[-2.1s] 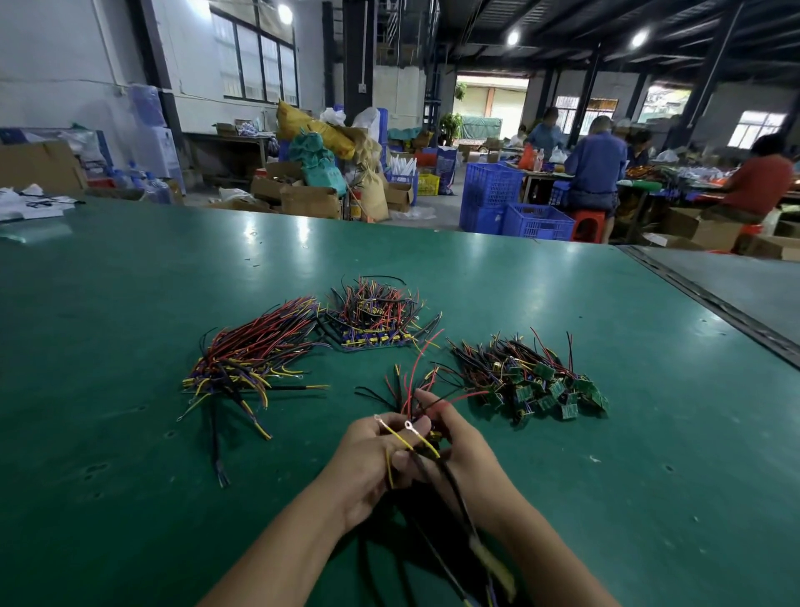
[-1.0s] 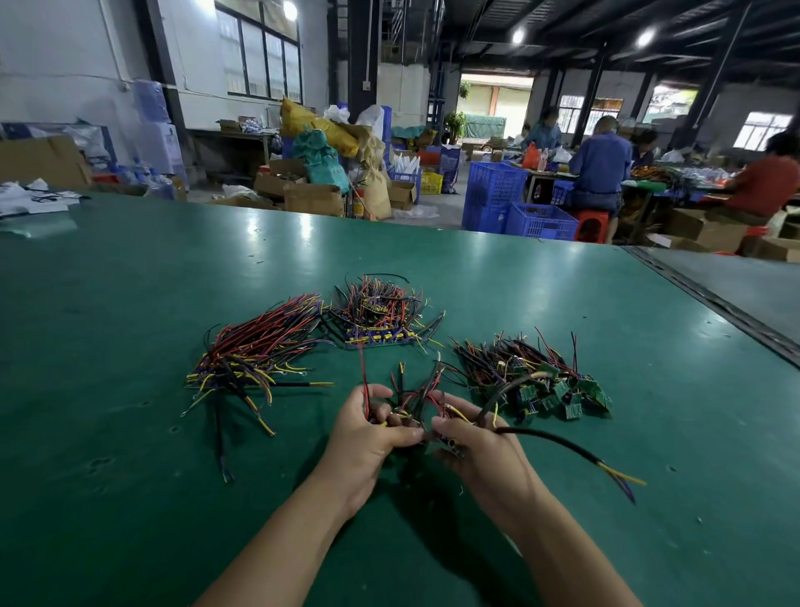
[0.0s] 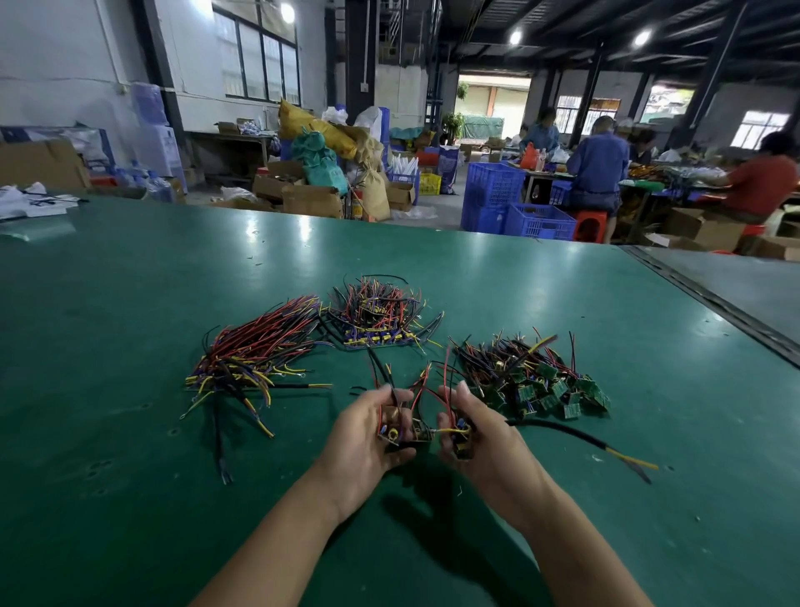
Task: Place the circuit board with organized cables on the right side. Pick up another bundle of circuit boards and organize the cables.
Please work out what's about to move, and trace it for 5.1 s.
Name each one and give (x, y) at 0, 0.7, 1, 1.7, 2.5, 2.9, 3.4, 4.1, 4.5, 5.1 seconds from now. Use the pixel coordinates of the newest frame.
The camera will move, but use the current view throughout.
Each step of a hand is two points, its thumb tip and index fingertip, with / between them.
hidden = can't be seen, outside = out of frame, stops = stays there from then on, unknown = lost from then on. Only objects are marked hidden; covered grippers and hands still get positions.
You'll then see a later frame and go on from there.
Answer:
bunch of wired circuit boards: (428, 432) (426, 441) (429, 439) (416, 438) (411, 432) (413, 433) (417, 417) (573, 330) hidden hidden
strip of wired circuit boards: (420, 429) (420, 429) (420, 429) (420, 429) (420, 429) (420, 429) (420, 429) (420, 429) (420, 429) (429, 412)
left hand: (396, 397)/(418, 399) (423, 409)/(436, 418) (423, 403)/(448, 402) (436, 426)/(446, 414) (394, 381)/(411, 402) (416, 402)/(416, 402) (428, 403)/(409, 392) (381, 406)/(402, 417) (383, 395)/(392, 414) (400, 416)/(401, 421)
right hand: (452, 391)/(427, 400) (417, 407)/(426, 451) (418, 415)/(425, 446) (411, 453)/(389, 419) (414, 399)/(382, 397) (410, 413)/(387, 409) (432, 405)/(413, 396) (564, 327)/(570, 313) (521, 366)/(543, 341) (418, 428)/(428, 412)

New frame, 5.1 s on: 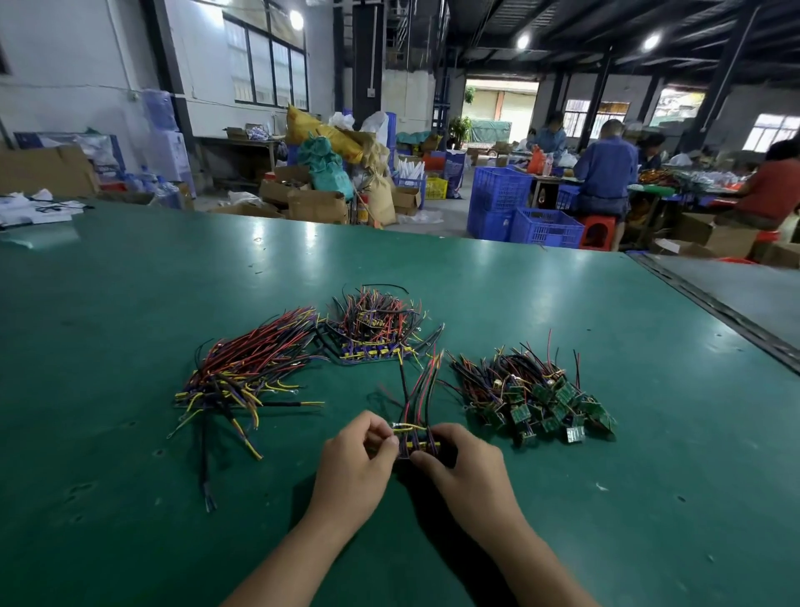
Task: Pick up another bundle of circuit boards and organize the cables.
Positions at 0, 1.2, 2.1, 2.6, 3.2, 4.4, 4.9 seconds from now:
strip of wired circuit boards: (418, 443) (413, 449) (433, 450) (446, 451) (437, 434) (410, 440) (415, 452)
left hand: (393, 438)/(393, 444) (393, 410)/(398, 424) (394, 404)/(407, 423) (342, 386)/(357, 408) (426, 427)/(395, 413) (403, 415)/(391, 424) (416, 441)/(410, 443)
right hand: (411, 451)/(423, 433) (403, 469)/(427, 427) (427, 435)/(426, 440) (458, 412)/(441, 435) (453, 417)/(465, 430) (424, 423)/(432, 449) (410, 449)/(404, 454)

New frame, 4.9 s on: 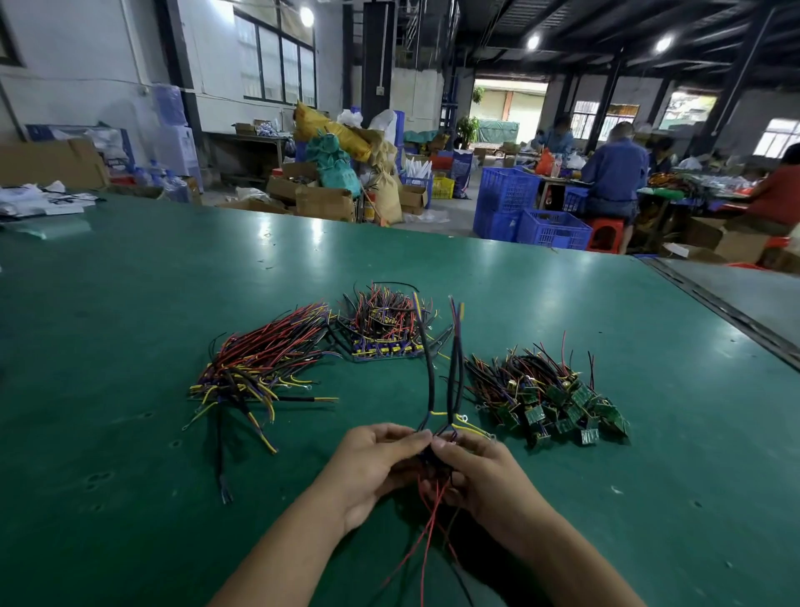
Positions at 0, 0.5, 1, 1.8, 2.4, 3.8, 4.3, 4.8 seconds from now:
strip of wired circuit boards: (432, 451) (438, 458) (448, 440) (445, 437) (447, 452) (441, 452) (444, 461) (443, 466)
small circuit board with black cable: hidden hidden (418, 444) (379, 436) (318, 489) stops
left hand: (432, 440)/(426, 442) (432, 450)/(428, 450) (426, 434)/(424, 443) (407, 419)/(363, 464) (443, 433)/(422, 471) (437, 418)/(461, 465) (442, 449)/(422, 426) (443, 454)/(438, 444)
right hand: (427, 448)/(420, 453) (439, 460)/(430, 457) (446, 435)/(439, 439) (454, 444)/(435, 432) (439, 441)/(423, 442) (432, 433)/(423, 469) (440, 457)/(433, 447) (443, 454)/(438, 459)

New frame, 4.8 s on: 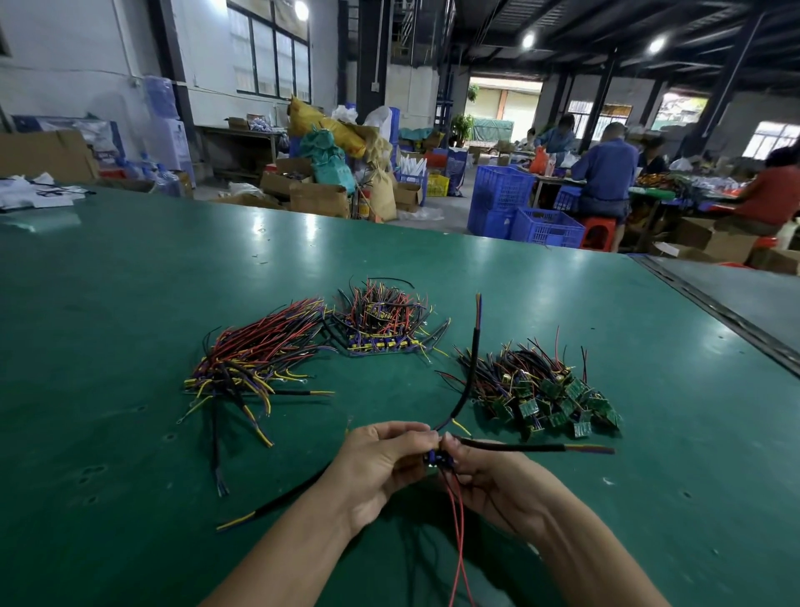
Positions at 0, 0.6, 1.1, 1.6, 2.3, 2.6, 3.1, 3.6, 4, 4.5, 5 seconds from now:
strip of wired circuit boards: (439, 458) (450, 442) (445, 445) (445, 435) (459, 432) (456, 450) (454, 464) (486, 436) (470, 461) (451, 479) (475, 464)
small circuit board with black cable: (328, 468) (328, 468) (328, 468) (328, 468) (328, 468) (328, 468) (328, 468) (328, 468) (356, 451) (380, 436) (432, 479)
left hand: (439, 446)/(434, 437) (426, 427)/(421, 433) (424, 412)/(423, 431) (410, 397)/(401, 423) (420, 406)/(411, 426) (429, 423)/(416, 440) (447, 450)/(449, 467) (419, 429)/(398, 449) (354, 400)/(309, 405) (389, 452)/(357, 382) (422, 484)/(452, 456)
right hand: (439, 446)/(434, 451) (451, 436)/(450, 418) (443, 459)/(431, 433) (458, 418)/(450, 434) (493, 410)/(473, 398) (442, 500)/(424, 427) (421, 440)/(423, 453) (450, 414)/(458, 463) (451, 427)/(438, 453) (424, 446)/(412, 470) (450, 422)/(441, 452)

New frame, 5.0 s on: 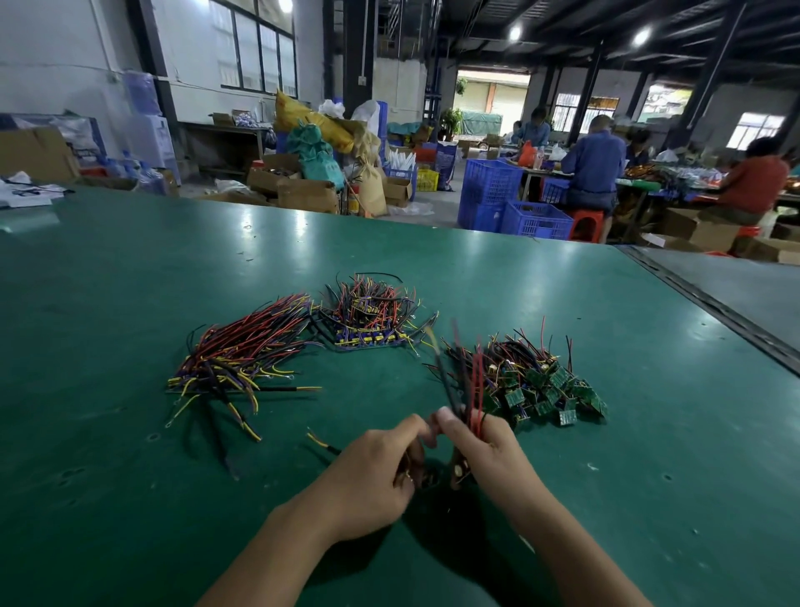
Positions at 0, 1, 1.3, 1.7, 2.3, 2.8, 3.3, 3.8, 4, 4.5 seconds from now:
strip of wired circuit boards: (461, 453) (457, 458) (426, 460) (441, 461) (415, 452) (421, 469) (415, 453) (429, 445) (472, 383) (493, 381)
small circuit board with black cable: (410, 466) (388, 424) (395, 459) (397, 470) hidden hidden hidden hidden hidden hidden
left hand: (408, 474)/(438, 445) (408, 397)/(408, 413) (425, 411)/(418, 413) (423, 417)/(383, 427) (450, 443)/(423, 405) (445, 433)/(432, 421) (380, 380)/(408, 401) (356, 370)/(389, 386) (377, 385)/(393, 411) (385, 383)/(373, 434)
right hand: (436, 412)/(427, 442) (428, 423)/(421, 426) (403, 442)/(396, 459) (432, 412)/(435, 434) (401, 484)/(379, 449) (389, 501)/(381, 449) (426, 408)/(406, 447) (417, 432)/(408, 425) (474, 374)/(468, 360) (493, 356)/(516, 377)

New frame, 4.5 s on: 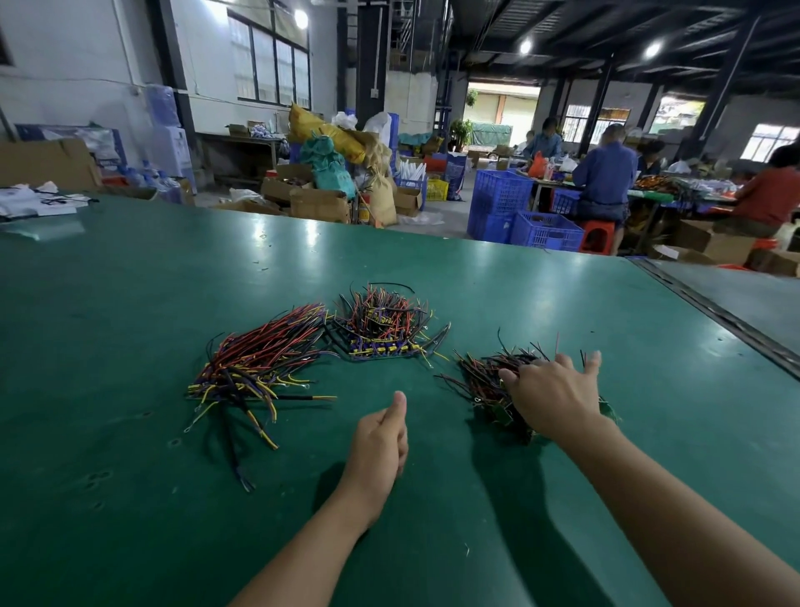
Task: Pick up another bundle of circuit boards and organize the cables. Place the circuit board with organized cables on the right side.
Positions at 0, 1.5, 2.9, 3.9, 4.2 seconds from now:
strip of wired circuit boards: hidden (391, 330) (432, 414) (427, 411) (419, 418)
left hand: (401, 394)/(389, 446) (397, 338)/(391, 330) (416, 405)/(415, 411) (407, 396)/(382, 385) (418, 407)/(414, 406)
right hand: (506, 370)/(529, 390) (418, 441)/(413, 420) (437, 419)/(434, 425) (440, 421)/(438, 415) (427, 423)/(424, 426)

